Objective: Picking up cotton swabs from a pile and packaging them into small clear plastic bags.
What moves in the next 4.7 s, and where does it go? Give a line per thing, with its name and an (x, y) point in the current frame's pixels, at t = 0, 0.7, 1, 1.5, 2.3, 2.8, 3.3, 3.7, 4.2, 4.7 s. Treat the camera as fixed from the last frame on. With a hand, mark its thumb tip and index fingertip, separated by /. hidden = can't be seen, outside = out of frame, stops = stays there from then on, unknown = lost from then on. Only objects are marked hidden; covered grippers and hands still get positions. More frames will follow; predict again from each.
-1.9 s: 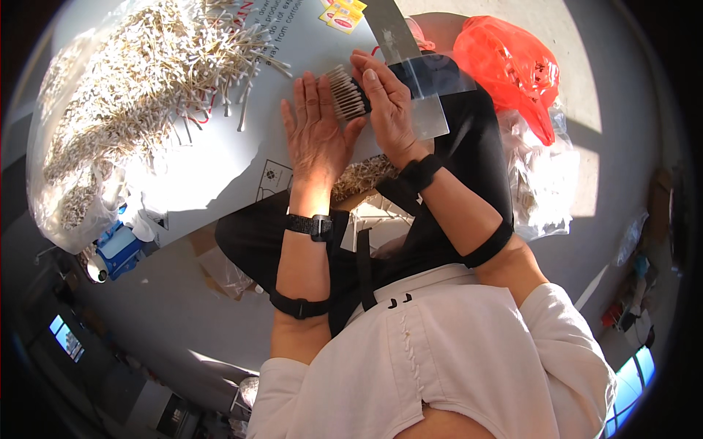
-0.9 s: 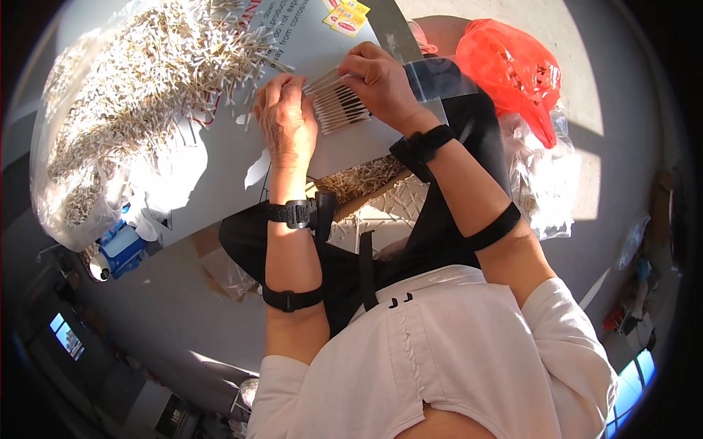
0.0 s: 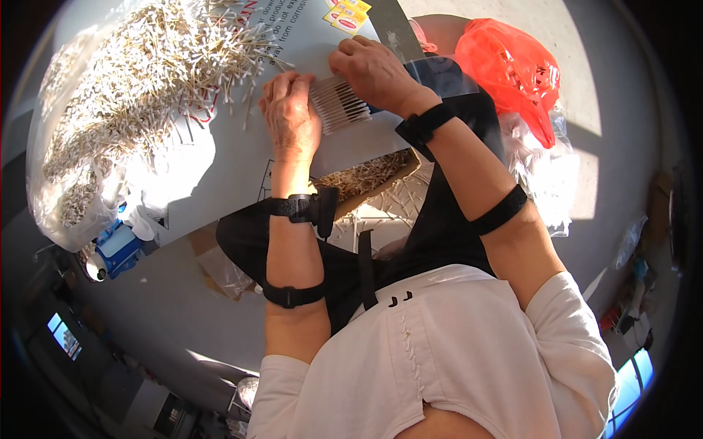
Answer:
left hand: (305, 95)/(311, 77) (349, 106)/(325, 72) (309, 96)/(284, 75) (335, 98)/(303, 68) (308, 102)/(276, 79) (346, 125)/(316, 82) (357, 134)/(325, 92) (352, 122)/(317, 80) (355, 118)/(320, 76) (351, 115)/(321, 75)
right hand: (346, 70)/(343, 69) (346, 66)/(348, 66) (361, 62)/(352, 50) (375, 60)/(360, 48) (364, 67)/(353, 52) (373, 93)/(367, 79) (366, 111)/(364, 106) (370, 102)/(370, 95) (354, 70)/(355, 65) (356, 64)/(360, 62)

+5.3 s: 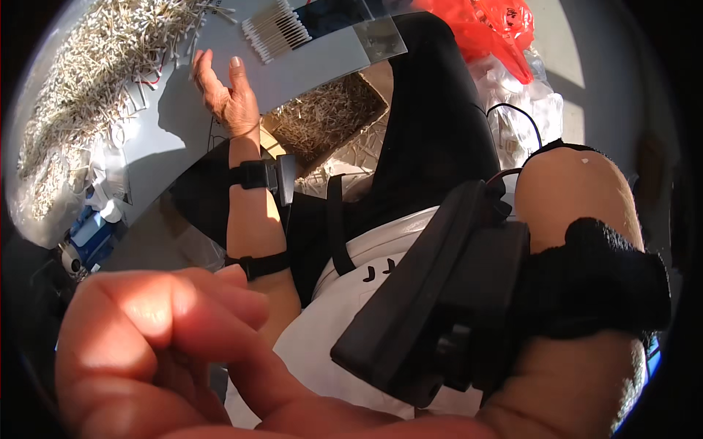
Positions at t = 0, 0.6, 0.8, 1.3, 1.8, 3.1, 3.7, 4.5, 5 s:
left hand: (237, 56)/(209, 49) (246, 80)/(219, 62) (277, 80)/(235, 56) (292, 75)/(242, 54) (294, 58)/(246, 37) unknown
right hand: (316, 308)/(294, 274) (366, 367)/(343, 366) (353, 243)/(346, 228) (309, 73)/(320, 18) (301, 69)/(310, 11) (322, 53)/(316, 36) (322, 54)/(317, 37) (318, 46)/(316, 37) (322, 44)/(319, 33)

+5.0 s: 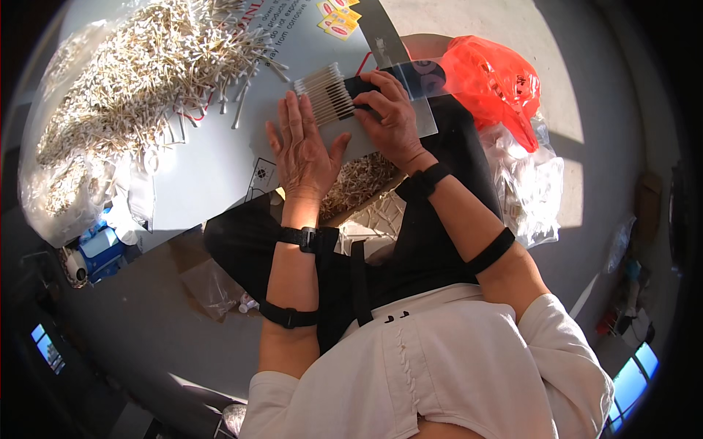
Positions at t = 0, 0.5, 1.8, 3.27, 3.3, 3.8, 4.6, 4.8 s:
single cotton swab: hidden hidden (334, 117) (300, 135) (300, 135) (299, 137) (299, 146) (301, 148)
right hand: (360, 113)/(359, 103) (357, 113)/(358, 105) (359, 112)/(360, 108) (339, 144)/(339, 136) (339, 144)/(339, 137) (341, 149)/(343, 140) (345, 156)/(344, 150) (347, 157)/(344, 153)

